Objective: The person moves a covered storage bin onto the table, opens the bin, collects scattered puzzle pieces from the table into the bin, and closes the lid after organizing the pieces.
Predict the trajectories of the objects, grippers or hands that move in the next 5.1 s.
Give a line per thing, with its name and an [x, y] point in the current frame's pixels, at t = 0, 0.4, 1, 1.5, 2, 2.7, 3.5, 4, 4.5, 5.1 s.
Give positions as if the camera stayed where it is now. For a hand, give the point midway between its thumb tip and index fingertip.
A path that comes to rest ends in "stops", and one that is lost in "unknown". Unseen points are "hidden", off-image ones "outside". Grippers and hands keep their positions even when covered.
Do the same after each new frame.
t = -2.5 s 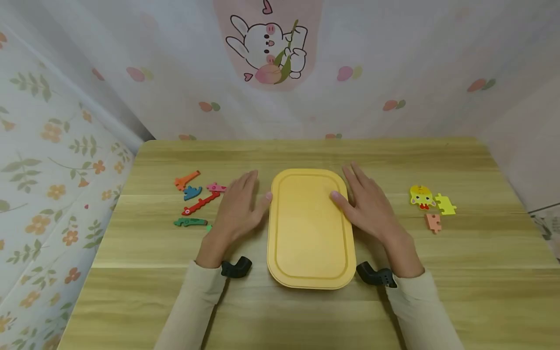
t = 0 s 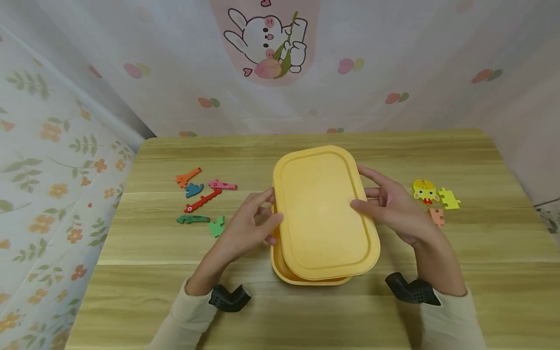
yellow plastic bin lid: [325, 212] [351, 213] [382, 216] [400, 217] [384, 224] [379, 226] stops
right hand: [356, 185] [383, 193] [415, 196] [434, 201] [414, 206] [408, 212] [404, 214] [407, 210] [391, 199] [361, 200]

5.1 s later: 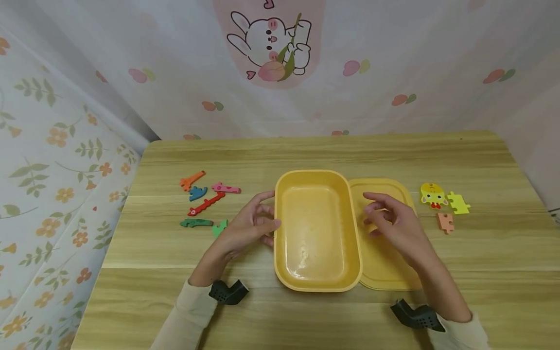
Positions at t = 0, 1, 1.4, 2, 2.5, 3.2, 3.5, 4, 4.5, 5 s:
light green puzzle piece: [220, 228] [220, 228] [220, 228] [220, 228] [221, 228] [224, 233] [225, 231] [233, 220] [241, 206] [253, 204]
left hand: [282, 208] [282, 207] [271, 203] [228, 215] [233, 231] [234, 237] [235, 236] [242, 226] [248, 210] [260, 206]
right hand: [367, 204] [356, 209] stops

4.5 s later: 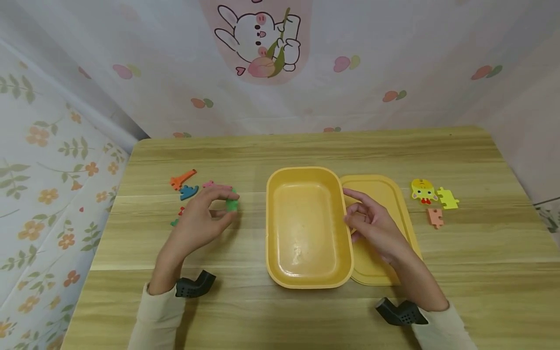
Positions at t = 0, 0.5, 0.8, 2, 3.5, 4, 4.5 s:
light green puzzle piece: [232, 205] [244, 203] [252, 201] [288, 212] [298, 227] stops
left hand: [239, 209] [251, 205] [259, 204] [296, 222] [294, 221] [256, 215] [222, 221]

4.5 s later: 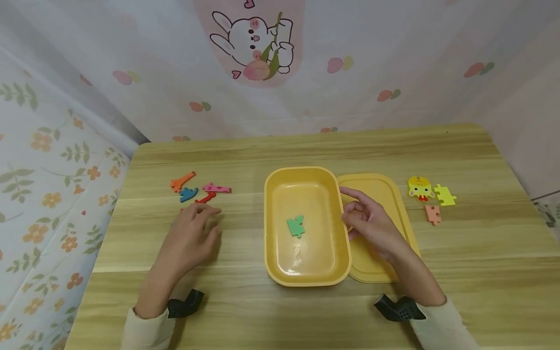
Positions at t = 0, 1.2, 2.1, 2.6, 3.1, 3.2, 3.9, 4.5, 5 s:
long dark green puzzle piece: hidden [189, 227] [186, 231] [187, 228] [193, 221] [194, 220] [197, 216] [204, 213] [234, 206]
left hand: [220, 222] [195, 229] [197, 232] [199, 228] [205, 220] [207, 218] [217, 211] [227, 203] [234, 197]

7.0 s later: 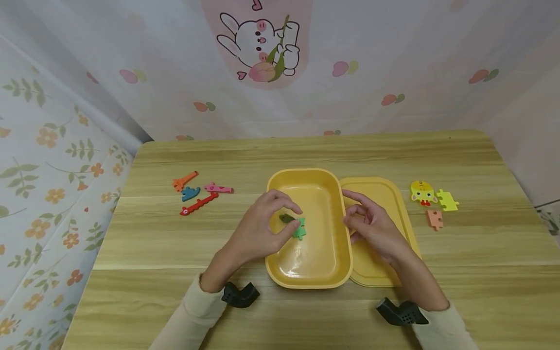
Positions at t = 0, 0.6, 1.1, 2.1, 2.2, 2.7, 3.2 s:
long dark green puzzle piece: [288, 219] [290, 238] stops
left hand: [302, 222] [292, 214] [261, 196] [236, 190] stops

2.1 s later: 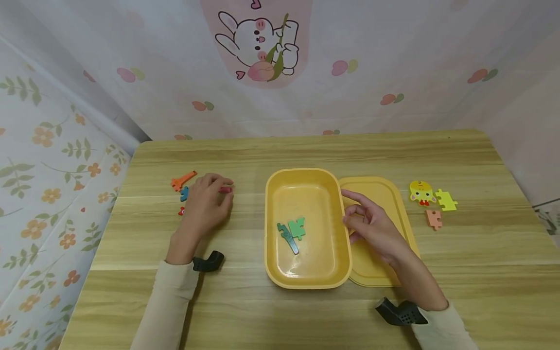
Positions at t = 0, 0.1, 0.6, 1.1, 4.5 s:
long pink puzzle piece: [225, 189] [224, 190] [225, 189] [224, 190] [271, 201]
left hand: [235, 190] [233, 190] [232, 191] [232, 190] [275, 196]

